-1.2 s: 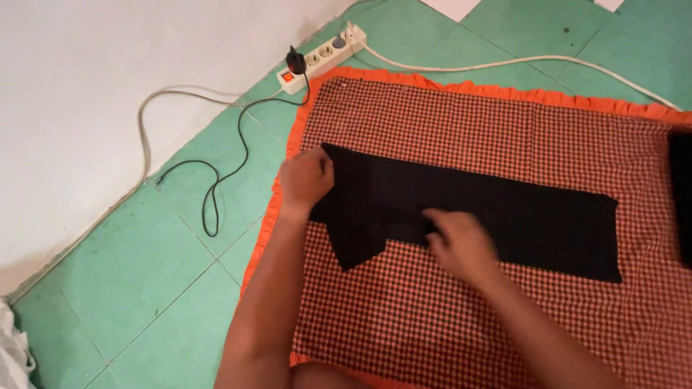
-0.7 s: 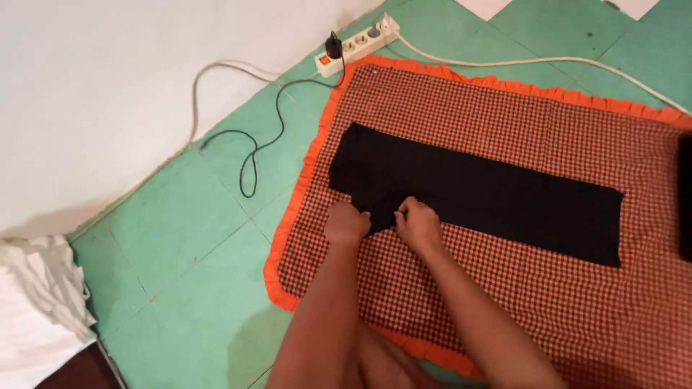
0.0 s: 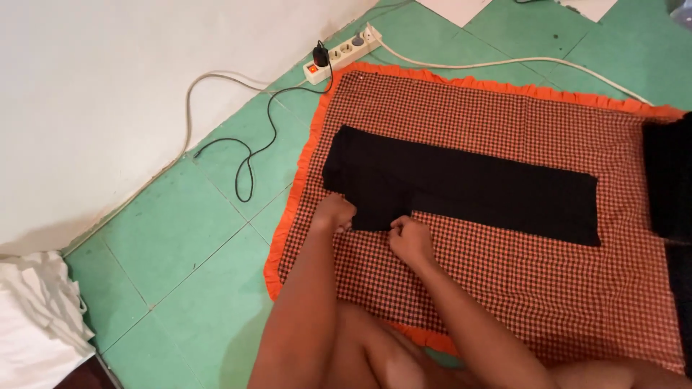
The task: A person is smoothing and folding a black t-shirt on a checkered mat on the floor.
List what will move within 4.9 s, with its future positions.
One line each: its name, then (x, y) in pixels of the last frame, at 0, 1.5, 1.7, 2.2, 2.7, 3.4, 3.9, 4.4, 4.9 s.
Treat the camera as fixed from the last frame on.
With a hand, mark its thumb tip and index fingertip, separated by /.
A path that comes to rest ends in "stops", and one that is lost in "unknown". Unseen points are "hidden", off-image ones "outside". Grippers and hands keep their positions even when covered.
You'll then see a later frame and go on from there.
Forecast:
left hand: (347, 213)/(350, 222) (367, 161)/(351, 128) (367, 166)/(348, 126) (373, 176)/(373, 154) (373, 177)/(376, 158) (375, 177)/(376, 158) (375, 179)/(376, 158) (362, 179)/(374, 176) (365, 175)/(360, 176)
right hand: (395, 232)/(391, 230) (370, 185)/(395, 146) (367, 190)/(394, 145) (368, 229)/(371, 199) (352, 228)/(360, 229) (396, 216)/(407, 201) (363, 237)/(367, 217) (374, 200)/(375, 194) (380, 198)/(388, 170)

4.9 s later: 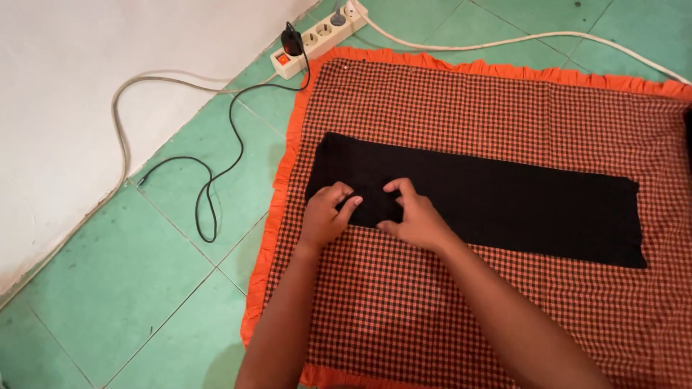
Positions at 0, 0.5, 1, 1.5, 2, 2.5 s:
left hand: (360, 199)/(354, 200) (354, 176)/(366, 168) (353, 184)/(353, 155) (356, 192)/(352, 156) (385, 187)/(352, 135) (441, 205)/(444, 163)
right hand: (380, 228)/(388, 191) (412, 191)/(398, 175) (414, 178)/(405, 162) (395, 193)/(410, 155) (381, 209)/(394, 166) (529, 215)/(547, 178)

